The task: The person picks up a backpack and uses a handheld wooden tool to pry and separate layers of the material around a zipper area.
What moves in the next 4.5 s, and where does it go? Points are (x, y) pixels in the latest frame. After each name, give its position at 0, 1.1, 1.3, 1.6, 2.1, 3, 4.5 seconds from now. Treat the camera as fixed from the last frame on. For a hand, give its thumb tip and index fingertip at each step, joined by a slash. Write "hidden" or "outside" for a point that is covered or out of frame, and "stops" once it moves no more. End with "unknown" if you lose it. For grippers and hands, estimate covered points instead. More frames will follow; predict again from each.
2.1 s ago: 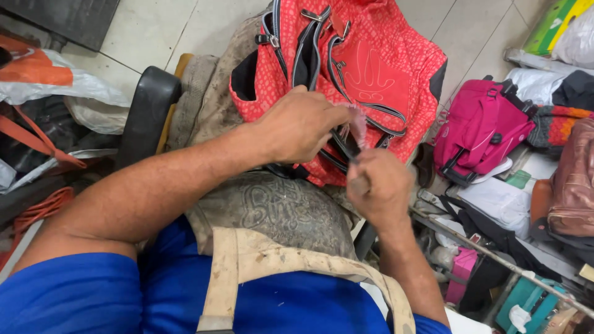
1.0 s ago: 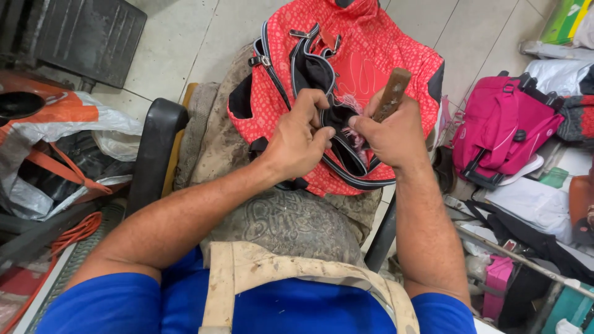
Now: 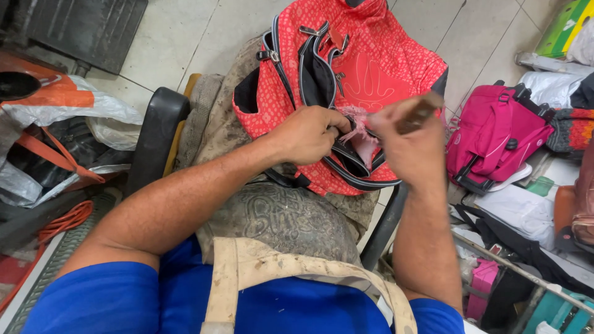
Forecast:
wooden-handled knife: (414, 115) (371, 195) (367, 196) (362, 197) (387, 206) (404, 123) (392, 134)
left hand: (338, 128)/(352, 131) (342, 146)/(358, 139) (342, 147)/(357, 139) (340, 147)/(357, 135) (338, 147)/(357, 134) (327, 145)/(339, 132) (349, 146)/(342, 140)
right hand: (370, 117)/(387, 123) (351, 173)/(360, 168) (348, 173)/(357, 169) (346, 172)/(353, 170) (360, 178)/(370, 180) (375, 139)/(383, 132) (367, 147)/(372, 139)

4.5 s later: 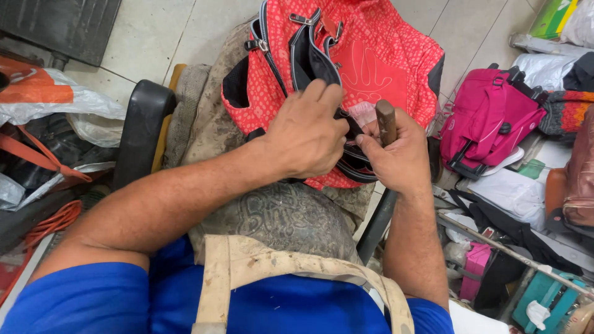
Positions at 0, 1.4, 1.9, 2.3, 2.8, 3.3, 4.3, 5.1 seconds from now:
wooden-handled knife: (387, 124) (444, 185) (373, 191) (366, 187) (371, 188) (379, 191) (371, 184) (391, 120)
left hand: (344, 138)/(336, 133) (333, 139)/(336, 136) (334, 139)/(338, 136) (332, 138)/(335, 137) (328, 138)/(332, 138) (327, 137)/(331, 137) (326, 137)/(328, 137) (329, 132)/(325, 138)
right hand: (362, 138)/(367, 130) (435, 171)/(421, 173) (344, 167)/(347, 162) (342, 163)/(344, 160) (343, 164)/(347, 163) (350, 165)/(354, 165) (340, 164)/(343, 160) (357, 133)/(368, 133)

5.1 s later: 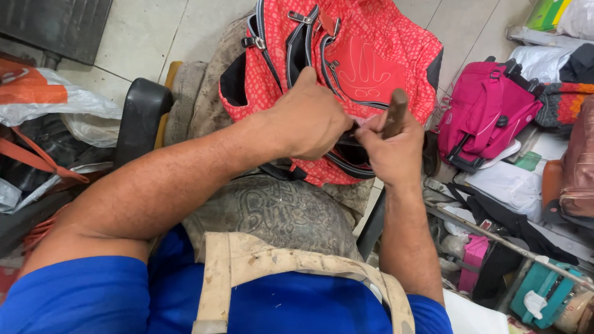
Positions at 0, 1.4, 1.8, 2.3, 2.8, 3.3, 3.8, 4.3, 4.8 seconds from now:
red patterned backpack: (332, 77) (338, 78) (335, 78) (342, 78) (348, 78) (349, 79) (350, 80) stops
wooden-handled knife: (394, 115) (450, 201) (397, 177) (415, 168) (389, 178) (378, 178) (380, 185) (372, 179) (373, 182)
left hand: (333, 128)/(328, 134) (344, 138)/(353, 135) (343, 136)/(354, 132) (338, 136)/(353, 131) (332, 144)/(341, 141) (327, 143)/(337, 140) (320, 143)/(344, 134) (317, 142)/(348, 135) (313, 146)/(348, 135)
right hand: (361, 128)/(371, 128) (450, 211)/(413, 170) (362, 161)/(374, 152) (383, 161)/(394, 148) (360, 168)/(368, 159) (347, 160)/(356, 156) (349, 167)/(357, 163) (342, 162)/(351, 155) (344, 166)/(352, 161)

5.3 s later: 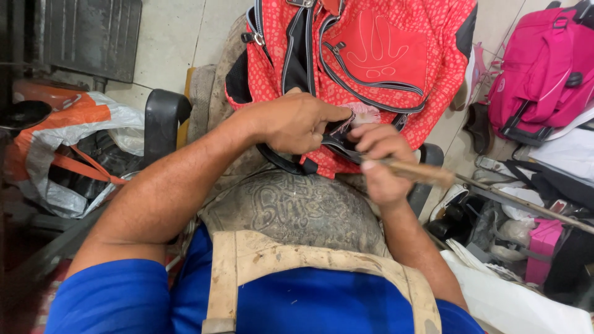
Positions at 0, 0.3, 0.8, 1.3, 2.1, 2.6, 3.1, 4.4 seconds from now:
red patterned backpack: (349, 62) (348, 62) (343, 59) (345, 58) (357, 67) (357, 64) (362, 64) (357, 64)
wooden-handled knife: (404, 168) (379, 98) (401, 89) (373, 175) (358, 192) (354, 179) (349, 184) (351, 186)
left hand: (318, 137)/(354, 120) (333, 137)/(346, 114) (337, 133)/(327, 139) (309, 97)/(337, 85) (311, 119)/(297, 125) (348, 142)/(347, 132) (343, 136)/(336, 142) (336, 144)/(328, 143)
right hand: (362, 160)/(368, 156) (348, 123)/(366, 119) (358, 108)/(373, 102) (368, 147)/(376, 164) (364, 166)/(364, 172) (361, 154)/(361, 156) stops

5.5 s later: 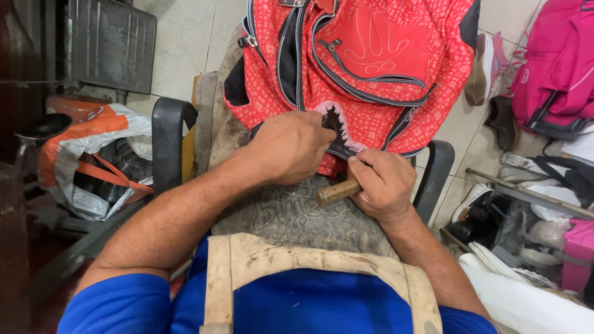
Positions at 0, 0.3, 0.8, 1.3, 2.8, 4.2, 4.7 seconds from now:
wooden-handled knife: (342, 190) (394, 175) (415, 136) (403, 148) (370, 149) (360, 151) (363, 150)
left hand: (326, 146)/(320, 148) (321, 144)/(333, 137) (331, 144)/(351, 126) (319, 146)/(326, 139) (310, 146)/(337, 132) (299, 153)/(337, 130) (299, 155)/(339, 130)
right hand: (346, 162)/(349, 161) (383, 166)/(378, 158) (387, 124)/(378, 119) (363, 140)/(358, 133) (330, 152)/(337, 141) (320, 155)/(327, 146) (323, 156)/(330, 146)

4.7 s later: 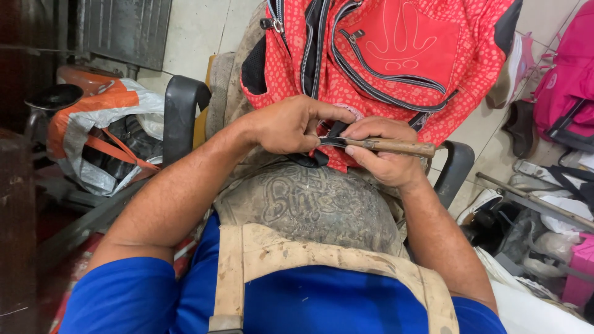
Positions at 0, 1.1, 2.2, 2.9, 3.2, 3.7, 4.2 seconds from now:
red patterned backpack: (376, 60) (375, 61) (363, 53) (363, 49) stops
wooden-handled knife: (385, 145) (390, 145) (360, 102) (375, 125) (442, 82) (436, 75) (447, 67)
left hand: (316, 144)/(360, 121) (314, 143)/(359, 119) (323, 124)/(324, 109) (336, 115)/(345, 103) (360, 65)/(356, 77) (375, 110)/(386, 84) (376, 107)/(365, 105)
right hand: (341, 147)/(349, 138) (344, 148)/(353, 138) (346, 107)/(360, 107) (361, 123)/(372, 126) (394, 113)/(410, 92) (402, 103)/(400, 97) (408, 98)/(409, 93)

